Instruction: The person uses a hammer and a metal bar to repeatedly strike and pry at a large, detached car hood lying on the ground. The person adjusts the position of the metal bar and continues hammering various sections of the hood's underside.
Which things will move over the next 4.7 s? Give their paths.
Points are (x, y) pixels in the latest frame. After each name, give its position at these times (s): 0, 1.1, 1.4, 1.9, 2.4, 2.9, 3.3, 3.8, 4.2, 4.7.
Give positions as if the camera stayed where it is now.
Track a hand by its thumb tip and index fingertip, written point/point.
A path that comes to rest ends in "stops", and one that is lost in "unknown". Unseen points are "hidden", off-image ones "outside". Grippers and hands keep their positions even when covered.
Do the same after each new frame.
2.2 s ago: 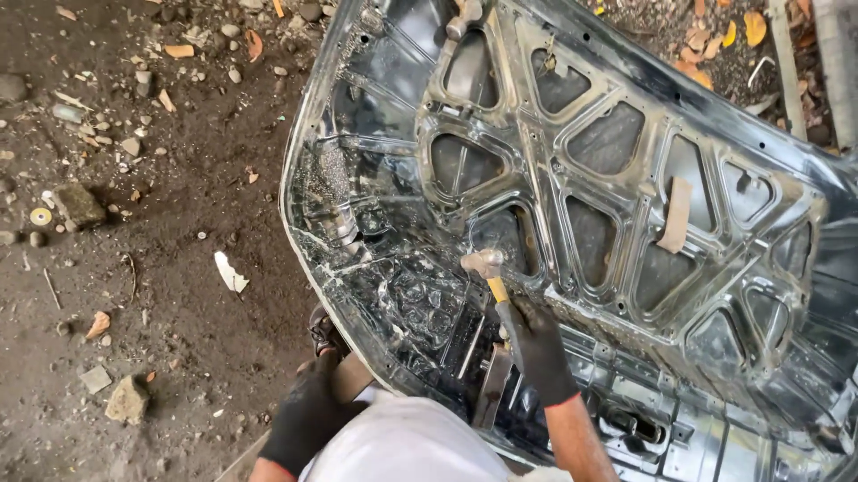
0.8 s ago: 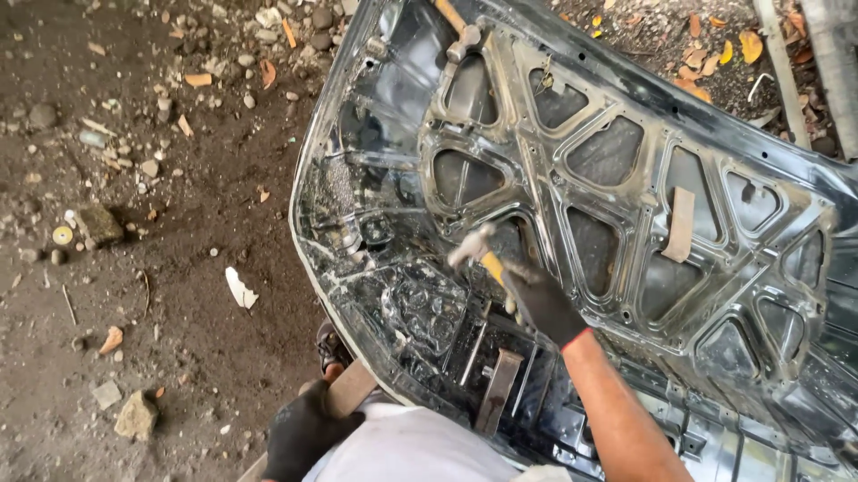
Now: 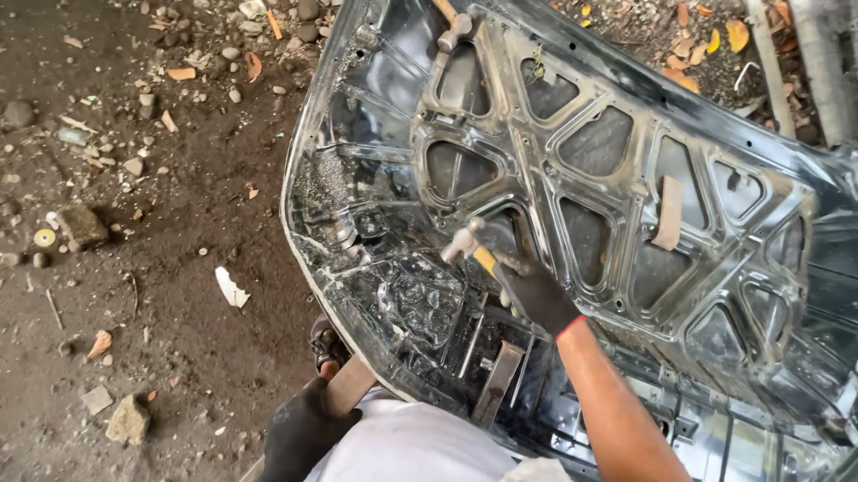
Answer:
ball-peen hammer with yellow and black handle: (491, 265) (488, 272) (491, 266) (491, 279) (493, 268) (485, 297) (505, 285) (471, 283) (523, 335) (533, 272)
long flat steel bar: (319, 415) (319, 411) (319, 407) (317, 408) (313, 405) (309, 403) (307, 412) (312, 416) (314, 400) (313, 399)
left hand: (357, 415)/(328, 383) (357, 416)/(325, 396) (357, 415)/(324, 397) (356, 416)/(324, 391) (356, 407)/(324, 392) (348, 403)/(322, 379) (355, 404)/(326, 360) (355, 408)/(329, 369) (350, 410)/(316, 394) (342, 414)/(313, 392)
right hand: (498, 266)/(490, 255) (502, 270)/(498, 261) (502, 268)/(499, 258) (505, 282)/(502, 267) (508, 266)/(502, 250) (485, 306)/(490, 295) (500, 305)/(504, 285) (472, 295)/(471, 276) (528, 346)/(541, 317) (539, 373)/(541, 351)

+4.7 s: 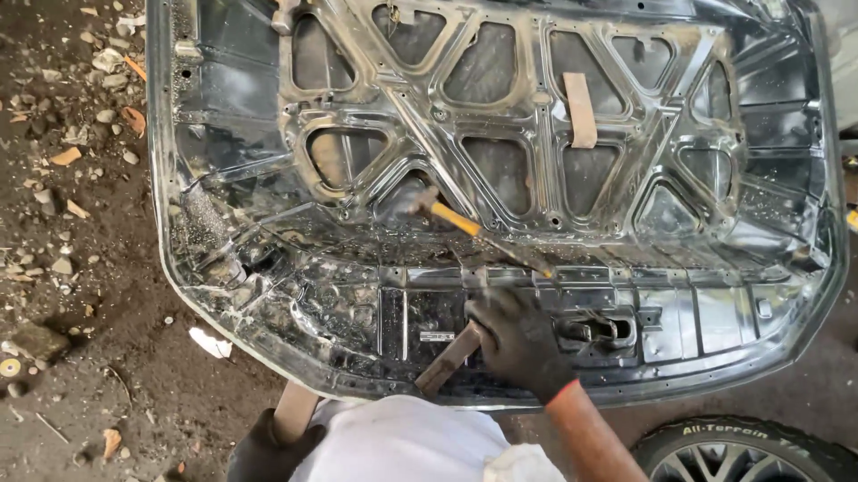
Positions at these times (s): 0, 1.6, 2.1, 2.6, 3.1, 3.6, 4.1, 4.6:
ball-peen hammer with yellow and black handle: (469, 228) (469, 228) (449, 206) (451, 215) (447, 210) (450, 205) (457, 202) (357, 225)
long flat steel bar: (287, 426) (302, 417) (286, 431) (287, 431) (267, 451) (260, 470) outside outside
short dark metal bar: (449, 359) (453, 120) (446, 132) stops
left hand: (318, 430)/(288, 419) (333, 441)/(307, 424) (322, 419)/(289, 408) (321, 421)/(288, 408) (307, 416)/(281, 408) (302, 414)/(274, 406) (311, 414)/(270, 408) (317, 416)/(279, 418)
right hand: (476, 327)/(470, 305) (441, 137)/(463, 137) (438, 214)/(448, 192) (448, 215)/(451, 199) (441, 213)/(445, 196) (442, 212)/(445, 194) (450, 213)/(455, 195) (341, 241)/(340, 244)

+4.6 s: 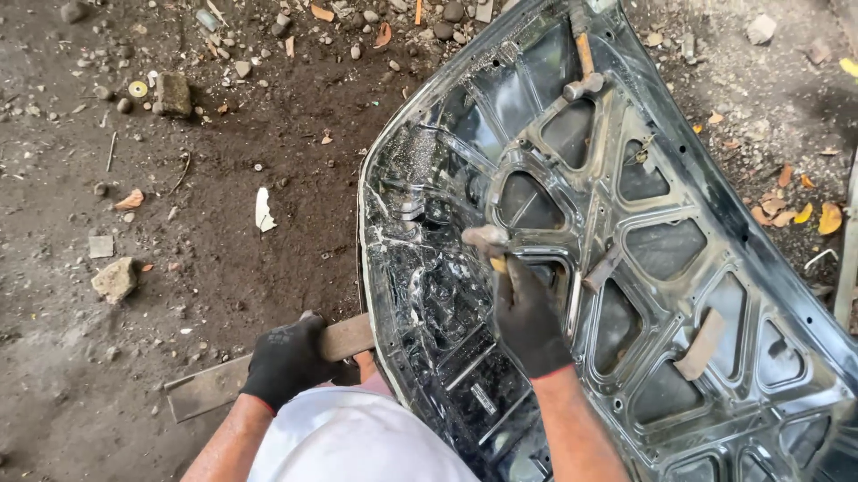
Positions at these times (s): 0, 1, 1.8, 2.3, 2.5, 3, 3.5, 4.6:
ball-peen hammer with yellow and black handle: (501, 272) (504, 294) (497, 280) (508, 274) (484, 269) (493, 279) (486, 280) (491, 262)
long flat steel bar: (273, 367) (280, 370) (257, 324) (259, 321) (257, 322) (257, 323) (254, 324) (259, 317)
left hand: (351, 364)/(325, 337) (332, 360)/(302, 321) (318, 327)/(310, 300) stops
right hand: (502, 277)/(492, 276) (503, 298)/(511, 282) (490, 279)/(496, 266) (494, 285)/(499, 265) (484, 273)/(486, 248) (482, 277)/(489, 262) (483, 278)/(489, 261) (491, 259)/(492, 243)

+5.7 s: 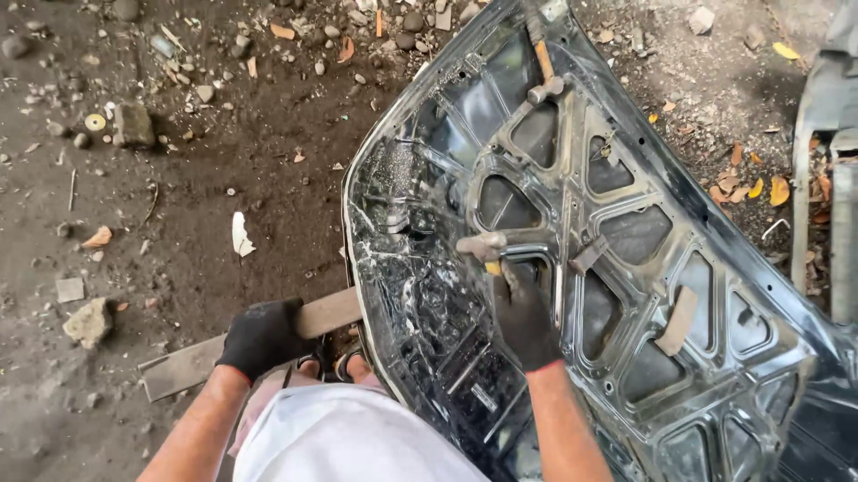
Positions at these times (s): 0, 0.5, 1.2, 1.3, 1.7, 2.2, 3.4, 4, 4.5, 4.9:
ball-peen hammer with yellow and black handle: (496, 274) (498, 299) (507, 328) (505, 328) (507, 323) (509, 328) (487, 310) (466, 305) (489, 315) (486, 319)
long flat steel bar: (255, 343) (253, 346) (254, 368) (256, 372) (257, 383) (265, 379) (258, 386) (255, 390) (248, 406) (255, 411)
left hand: (314, 343)/(301, 314) (309, 344)/(301, 316) (312, 367)/(318, 326) (315, 367)/(322, 323) (312, 379)/(309, 330) (322, 382)/(306, 338) (313, 383)/(300, 357) (311, 388)/(301, 353) (301, 402)/(292, 370) (302, 413)/(291, 367)
right hand: (495, 276)/(497, 260) (496, 293)/(504, 273) (506, 312)/(499, 315) (500, 313)/(495, 313) (499, 310)/(495, 312) (498, 314)/(497, 314) (484, 315)/(486, 293) (466, 309)/(473, 287) (486, 318)/(492, 302) (486, 324)/(493, 306)

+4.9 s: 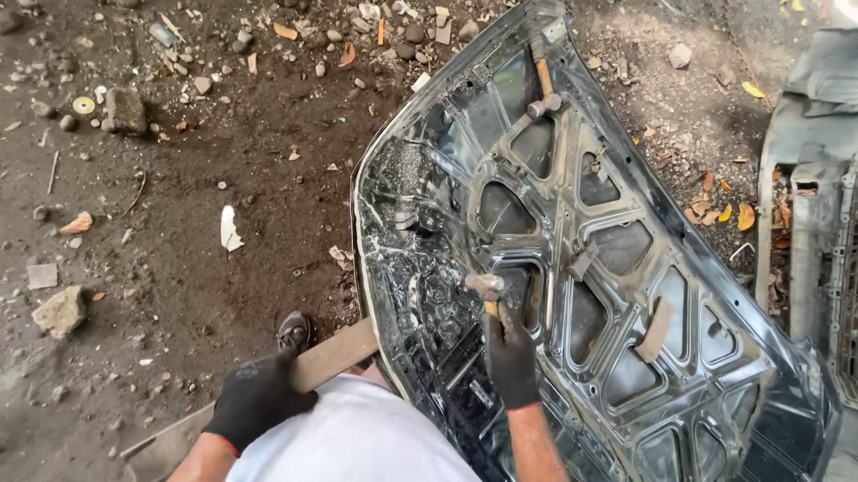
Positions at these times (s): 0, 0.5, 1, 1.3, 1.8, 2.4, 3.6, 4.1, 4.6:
ball-peen hammer with yellow and black handle: (492, 315) (480, 312) (495, 319) (480, 317) (480, 305) (468, 292) (426, 451) outside (264, 472)
long flat steel bar: (261, 399) (261, 399) (273, 398) (271, 394) (270, 399) (271, 400) (298, 343) (289, 387) (299, 397)
left hand: (309, 402)/(298, 357) (315, 401)/(301, 367) (327, 397)/(307, 368) (332, 393)/(307, 365) (328, 394)/(305, 368) (327, 399)/(309, 366) (313, 363)/(316, 328) (317, 376)/(324, 369) (312, 402)/(318, 400)
right hand: (493, 319)/(499, 302) (478, 316)/(476, 306) (495, 325)/(503, 308) (479, 324)/(488, 306) (482, 310)/(485, 290) (467, 296)/(465, 285) (425, 443)/(423, 435) outside (191, 456)/(275, 459)

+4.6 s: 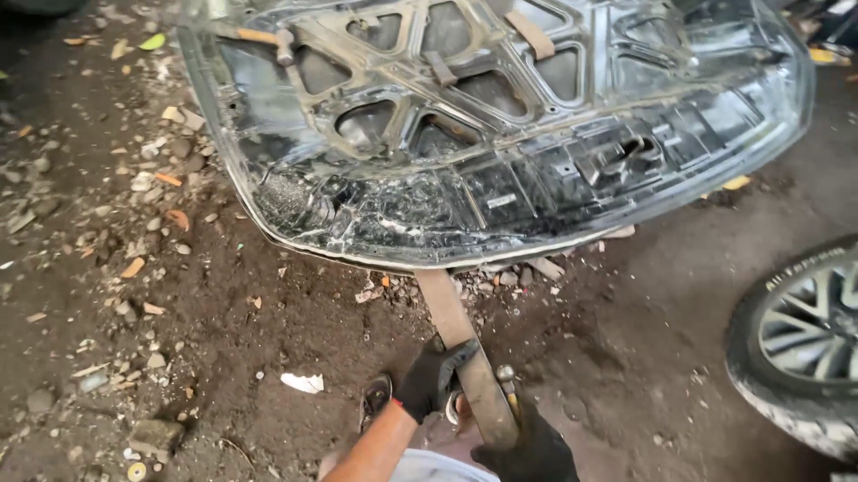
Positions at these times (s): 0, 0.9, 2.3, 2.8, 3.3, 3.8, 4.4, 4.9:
ball-peen hammer with yellow and black handle: (512, 402) (472, 397) hidden (477, 230) (446, 209) (447, 226) (474, 423) (483, 426)
long flat steel bar: (464, 355) (443, 349) (436, 353) (429, 359) (437, 346) (432, 363) (428, 374) (445, 372)
left hand: (472, 345)/(473, 340) (450, 311)/(458, 311) (459, 404)/(452, 406) (450, 392)/(410, 351) (458, 393)/(419, 364) (455, 399)/(420, 368) (449, 412)/(443, 383) (448, 329)/(459, 334)
right hand: (473, 453)/(506, 391) (438, 430)/(470, 406) unknown

